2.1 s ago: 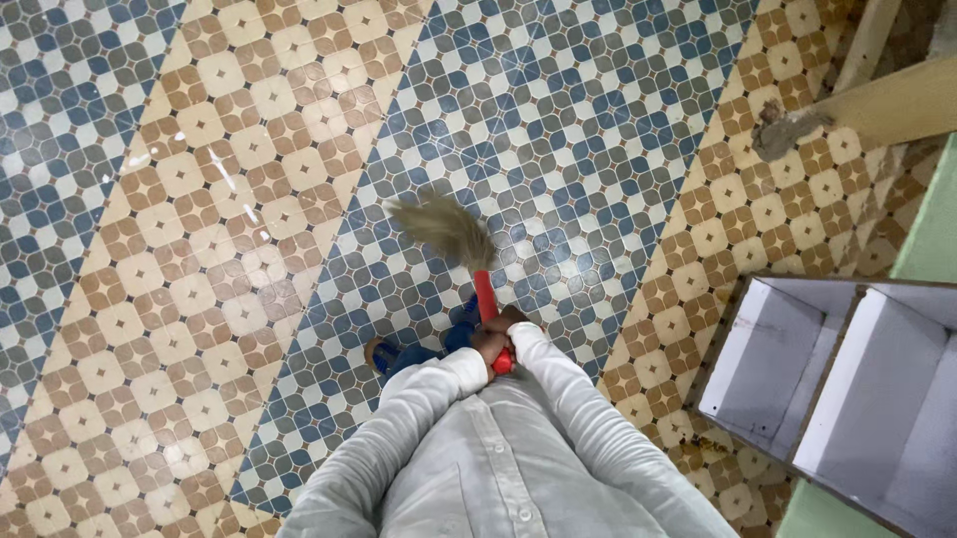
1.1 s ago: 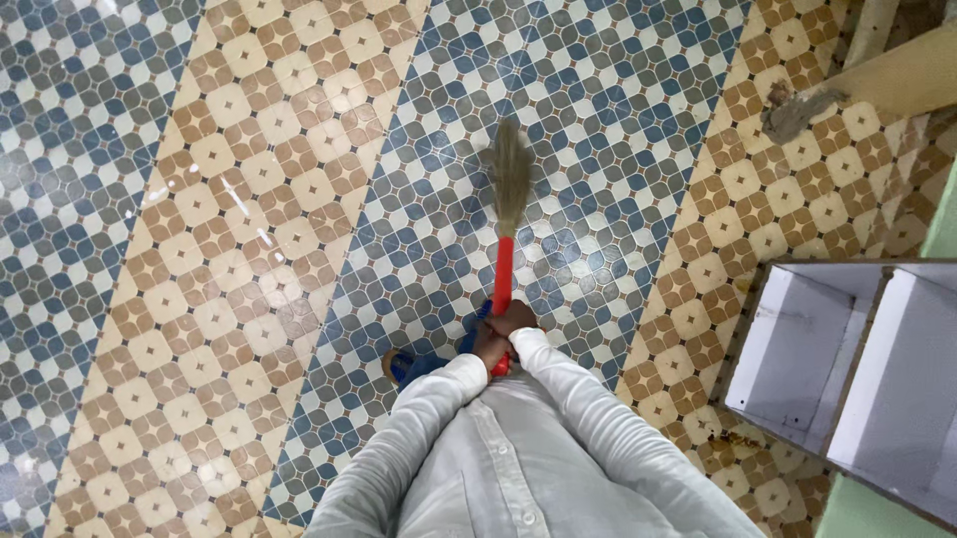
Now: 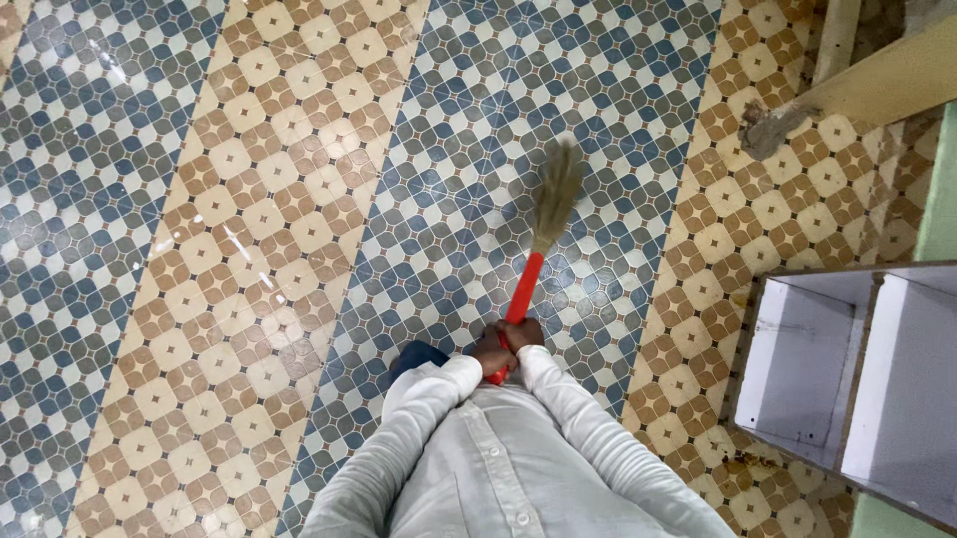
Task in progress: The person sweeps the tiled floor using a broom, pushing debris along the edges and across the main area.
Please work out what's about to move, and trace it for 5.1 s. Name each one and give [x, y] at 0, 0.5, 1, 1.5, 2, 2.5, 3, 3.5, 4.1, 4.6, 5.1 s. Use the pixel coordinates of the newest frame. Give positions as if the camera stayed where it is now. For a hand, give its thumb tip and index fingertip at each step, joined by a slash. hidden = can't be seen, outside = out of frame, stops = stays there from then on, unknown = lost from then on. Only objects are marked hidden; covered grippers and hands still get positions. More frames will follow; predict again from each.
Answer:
grass broom with red handle: [537, 256] [546, 272] [472, 242] [386, 154] [387, 195] [347, 152] [415, 173] [451, 92] [455, 121] [499, 123] [446, 110]
left hand: [511, 365]/[499, 332] [502, 352]/[498, 332] [424, 271]/[430, 251] [352, 233]/[348, 209] [332, 253]/[338, 242] [333, 234]/[324, 212] [388, 230]/[385, 218] [429, 193]/[427, 166] [451, 192]/[447, 177] [447, 193]/[444, 169] [443, 174]/[428, 151]
right hand: [497, 322]/[511, 328] [499, 307]/[503, 319] [419, 234]/[407, 244] [364, 209]/[358, 220] [353, 227]/[357, 236] [339, 210]/[344, 216] [389, 204]/[394, 211] [430, 161]/[436, 163] [438, 174]/[442, 169] [457, 175]/[464, 180] [433, 165]/[438, 167]

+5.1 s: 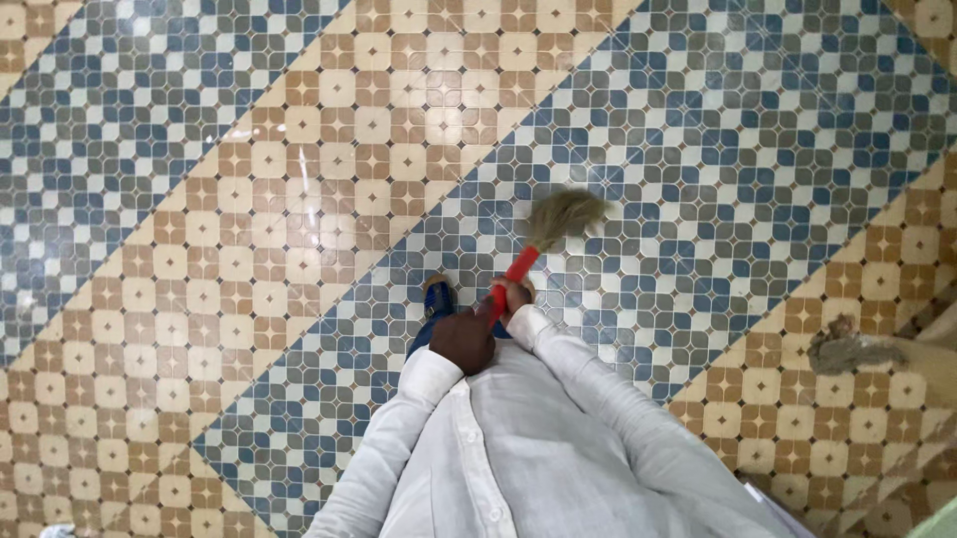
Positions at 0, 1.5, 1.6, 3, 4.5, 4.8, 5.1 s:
grass broom with red handle: [531, 251] [422, 222] [400, 218] [364, 242] [490, 233] [498, 213] [466, 236]
left hand: [487, 336]/[487, 302] [387, 338]/[380, 328] [383, 341]/[373, 331] [368, 357]/[358, 351] [479, 308]/[474, 311] [491, 311]/[492, 313] [502, 306]/[497, 307]
right hand: [492, 278]/[497, 278] [390, 290]/[416, 286] [378, 296]/[408, 285] [485, 346]/[499, 337] [562, 349]/[575, 346] [617, 344]/[627, 340] [635, 336]/[641, 336]

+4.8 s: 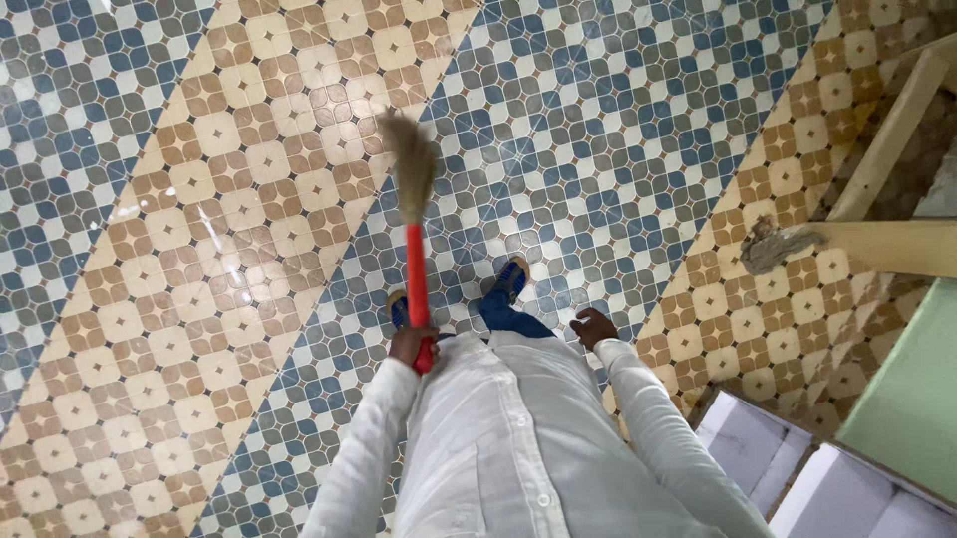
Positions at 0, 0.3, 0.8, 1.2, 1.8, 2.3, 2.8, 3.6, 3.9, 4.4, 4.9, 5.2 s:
grass broom with red handle: [413, 232] [389, 264] [506, 233] [514, 198] [495, 225] [553, 191] [507, 230] [550, 175] [529, 196] [559, 164] [520, 130] [452, 148]
left hand: [435, 330]/[437, 331] [446, 320]/[441, 322] [526, 288]/[522, 288] [504, 295]/[498, 297] [517, 281]/[514, 282] [532, 295]/[528, 293] [526, 292]/[521, 291] [533, 251]/[528, 253] [530, 259]/[524, 259] [527, 255]/[523, 258] [397, 206]/[405, 182] [362, 165]/[367, 153]
right hand: [563, 321]/[572, 313] [579, 307]/[584, 304] [601, 301]/[605, 297] [607, 318]/[612, 315] [606, 295]/[609, 291] [615, 310]/[619, 308] [610, 301]/[613, 299] [621, 310]/[624, 308] [620, 302]/[624, 300] [613, 303]/[618, 304] [566, 239]/[571, 241] [556, 203]/[562, 205]

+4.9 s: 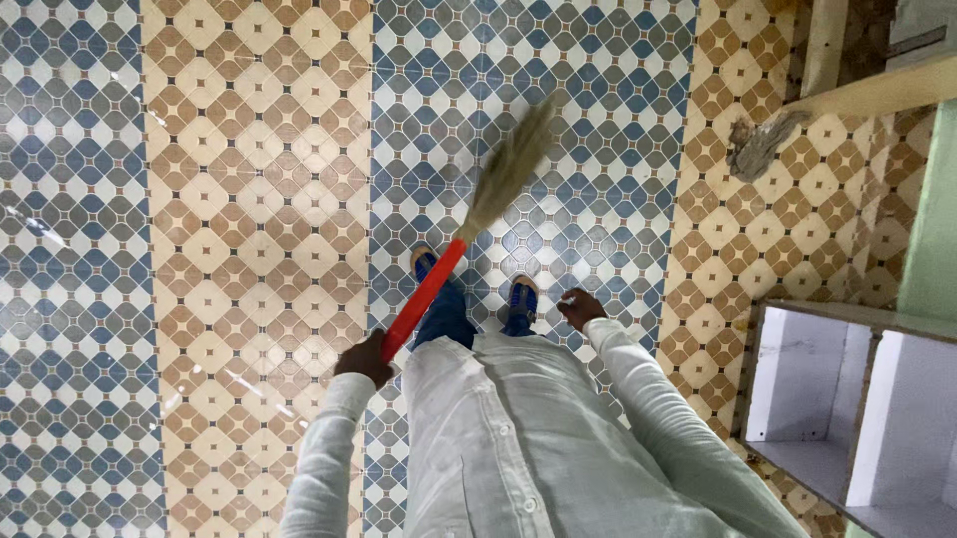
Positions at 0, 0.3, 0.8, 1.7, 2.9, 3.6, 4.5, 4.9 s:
grass broom with red handle: [464, 236] [413, 267] [357, 177] [372, 253] [358, 235] [388, 138] [470, 109] [457, 120]
left hand: [389, 367]/[385, 339] [343, 329]/[342, 313] [298, 258]/[292, 252] [289, 312]/[288, 305] [279, 312]/[268, 308] [300, 220]/[294, 221] [408, 182]/[401, 177] [431, 184]/[426, 178]
right hand: [552, 303]/[558, 298] [528, 280]/[535, 274] [523, 318]/[534, 313] [513, 309]/[526, 303] [546, 288]/[554, 285] [598, 190]/[604, 188] [515, 173]/[511, 178] [430, 154]/[427, 164]

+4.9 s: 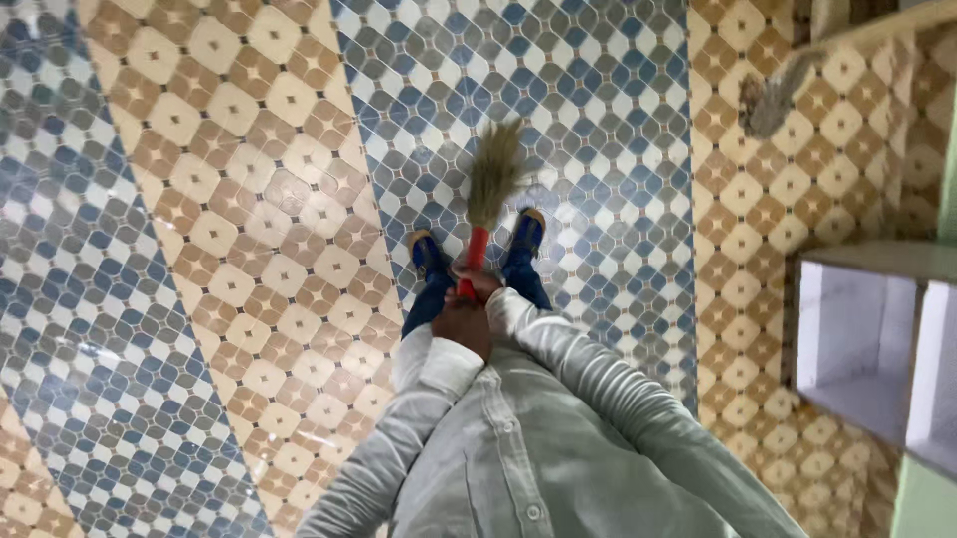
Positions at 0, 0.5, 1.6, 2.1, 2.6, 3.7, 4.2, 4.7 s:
grass broom with red handle: [480, 229] [531, 255] [534, 291] [537, 330] [501, 274] [505, 261] [446, 264] [491, 238]
left hand: [477, 320]/[470, 312] [401, 302]/[392, 295] [364, 370]/[359, 363] [353, 390]/[350, 388] [497, 390]/[484, 357] [476, 386]/[464, 349] [457, 359]/[439, 349] [454, 354]/[443, 324]
right hand: [457, 257]/[455, 262] [517, 321]/[518, 324] [517, 378]/[525, 358] [516, 361]/[516, 362] [483, 349]/[490, 338] [461, 330]/[488, 321] [426, 330]/[441, 320] [446, 307]/[474, 298]

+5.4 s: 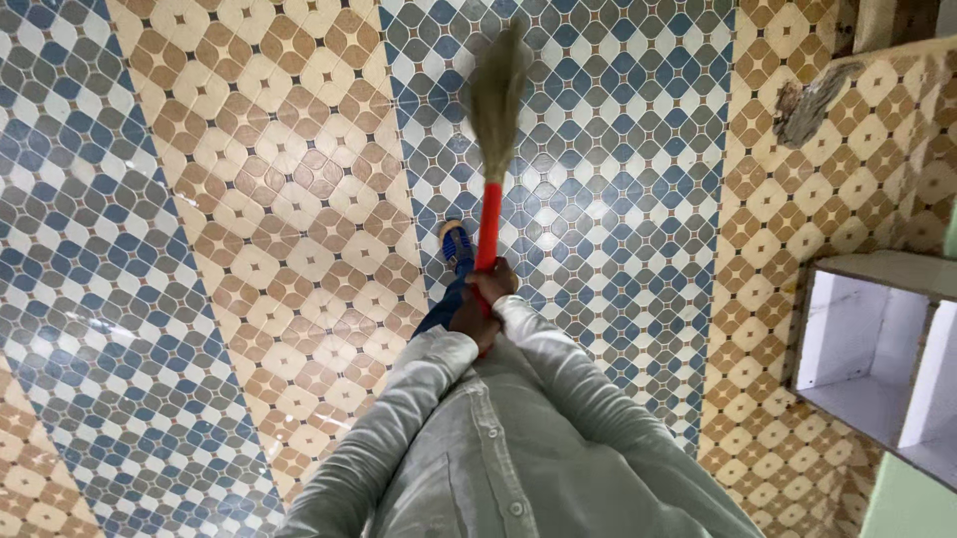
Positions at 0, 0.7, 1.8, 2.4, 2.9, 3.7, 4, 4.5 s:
grass broom with red handle: [493, 184] [445, 201] [453, 172] [488, 211] [466, 149] [462, 181] [469, 149] [465, 207]
left hand: [496, 319]/[474, 297] [461, 292]/[439, 286] [511, 293]/[480, 280] [524, 289]/[499, 295] [538, 283]/[499, 265] [527, 271]/[495, 269] [542, 274]/[509, 263] [592, 212]/[577, 213]
right hand: [470, 277]/[491, 263] [431, 270]/[442, 268] [465, 263]/[475, 241] [483, 276]/[487, 271] [491, 250]/[496, 231] [486, 254]/[488, 247] [495, 248]/[501, 222] [542, 244]/[531, 215]

